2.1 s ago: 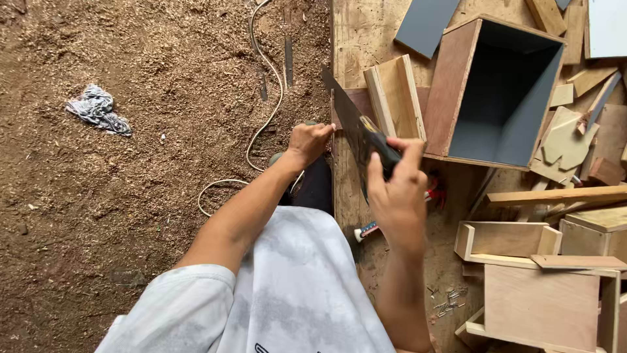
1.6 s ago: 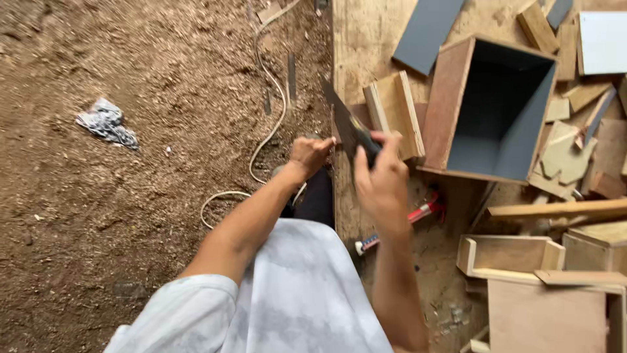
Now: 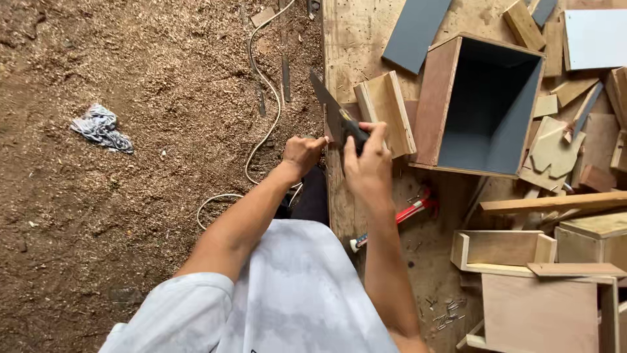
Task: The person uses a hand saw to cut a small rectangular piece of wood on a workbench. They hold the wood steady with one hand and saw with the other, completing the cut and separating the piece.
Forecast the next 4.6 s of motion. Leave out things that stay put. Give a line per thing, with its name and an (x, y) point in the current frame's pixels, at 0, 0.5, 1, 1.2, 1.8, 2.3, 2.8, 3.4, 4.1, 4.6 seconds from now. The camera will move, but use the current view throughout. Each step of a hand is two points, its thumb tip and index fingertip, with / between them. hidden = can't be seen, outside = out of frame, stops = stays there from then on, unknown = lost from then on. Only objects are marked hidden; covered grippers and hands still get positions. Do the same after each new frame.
right hand: (353, 141)/(367, 130) (346, 137)/(361, 127) (343, 143)/(358, 133) (345, 153)/(359, 144) (354, 143)/(367, 133) (343, 135)/(356, 122) (346, 136)/(363, 125) (355, 153)/(367, 135) (355, 147)/(369, 123) (355, 142)/(369, 120)

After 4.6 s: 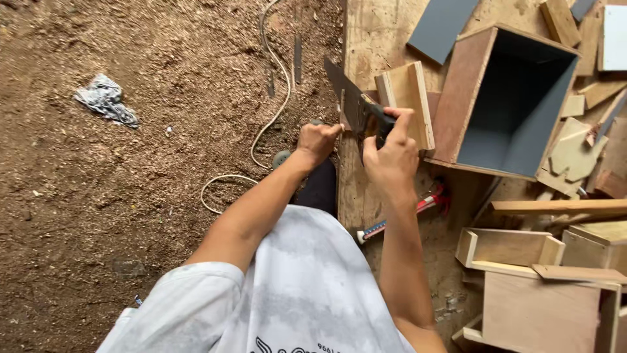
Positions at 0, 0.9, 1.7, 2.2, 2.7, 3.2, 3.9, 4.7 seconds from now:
hand saw with black handle: (358, 104) (358, 107) (369, 139) (366, 136) (356, 114) (364, 124) (365, 133) (351, 107)
thin wood strip: (343, 108) (344, 112) (341, 114) (346, 123) (344, 118) (345, 108) (341, 108) (341, 111)
right hand: (374, 136)/(392, 113) (363, 134)/(384, 110) (387, 173)/(408, 147) (378, 170)/(398, 145) (365, 154)/(382, 134) (379, 159)/(397, 135) (380, 167)/(400, 142) (362, 142)/(381, 119)

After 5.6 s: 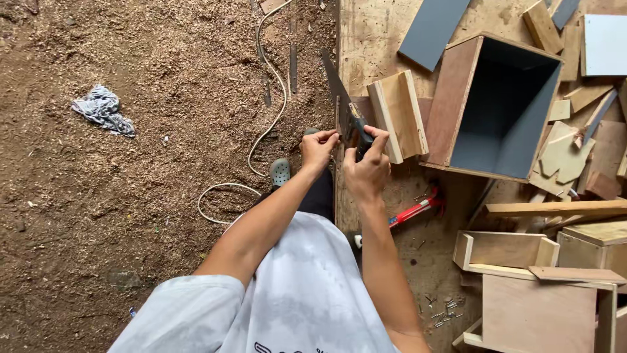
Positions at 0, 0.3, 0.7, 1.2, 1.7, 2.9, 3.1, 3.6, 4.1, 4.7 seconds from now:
hand saw with black handle: (346, 110) (349, 115) (346, 110) (346, 110) (353, 128) (361, 129) (364, 144) stops
right hand: (354, 145)/(370, 128) (363, 145)/(380, 124) (354, 137)/(371, 117) (355, 143)/(373, 122) (360, 155)/(380, 132) (373, 161)/(391, 140) (375, 167)/(397, 141) (379, 175)/(400, 151) (375, 172)/(394, 149) (379, 178)/(399, 153)

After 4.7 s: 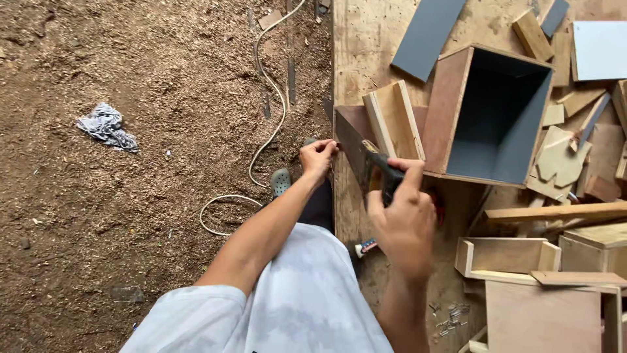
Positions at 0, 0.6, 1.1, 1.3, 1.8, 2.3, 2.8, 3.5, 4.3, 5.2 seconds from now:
hand saw with black handle: (361, 153) (354, 144) (351, 128) (364, 155) (363, 162) (358, 149) (348, 135) (361, 147) (352, 130) (349, 126)
right hand: (378, 187)/(396, 162) (366, 176)/(381, 156) (358, 161)/(376, 141) (376, 186)/(395, 162) (372, 194)/(390, 170) (372, 182)/(390, 163) (355, 166)/(370, 149) (374, 174)/(393, 150) (356, 159)/(372, 138) (356, 158)/(375, 136)

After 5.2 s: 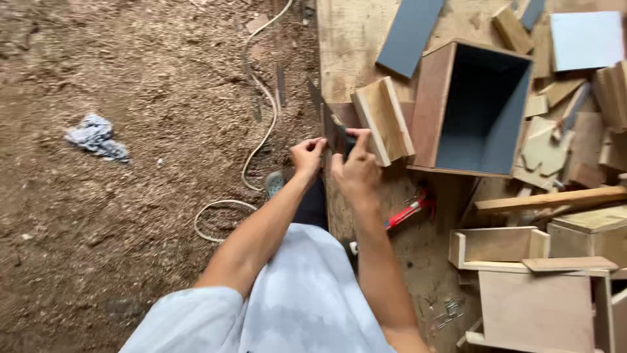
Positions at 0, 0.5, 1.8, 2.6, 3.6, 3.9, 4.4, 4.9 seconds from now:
hand saw with black handle: (332, 124) (335, 131) (345, 156) (333, 137) (329, 130) (335, 138) (337, 143) (341, 138)
left hand: (323, 147)/(322, 145) (320, 144)/(319, 143) (321, 145)/(321, 144) (321, 145)/(320, 143) (320, 148)/(320, 146) (321, 149)/(320, 147) (319, 116)/(317, 115) (318, 112)/(318, 111)
right hand: (340, 155)/(357, 132) (346, 161)/(364, 137) (362, 184)/(380, 161) (346, 158)/(362, 133) (341, 157)/(357, 135) (349, 166)/(364, 143) (347, 177)/(363, 155) (349, 178)/(362, 159)

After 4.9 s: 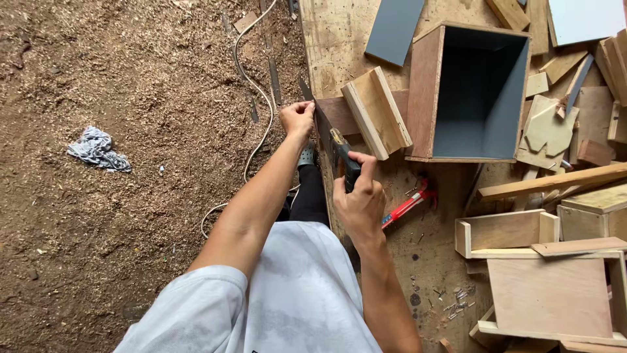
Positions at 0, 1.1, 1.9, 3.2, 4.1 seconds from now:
hand saw with black handle: (331, 134) (331, 133) (332, 140) (343, 163) (346, 178)
thin wood strip: (316, 117) (302, 126) (308, 134) hidden hidden
left hand: (312, 104)/(312, 103) (292, 117)/(292, 118) (305, 135)/(301, 148) (313, 89)/(313, 86) (324, 70)/(331, 73)
right hand: (343, 174)/(355, 154) (345, 176)/(357, 164) (341, 194)/(355, 188) (355, 216)/(372, 203) (344, 222)/(359, 206)

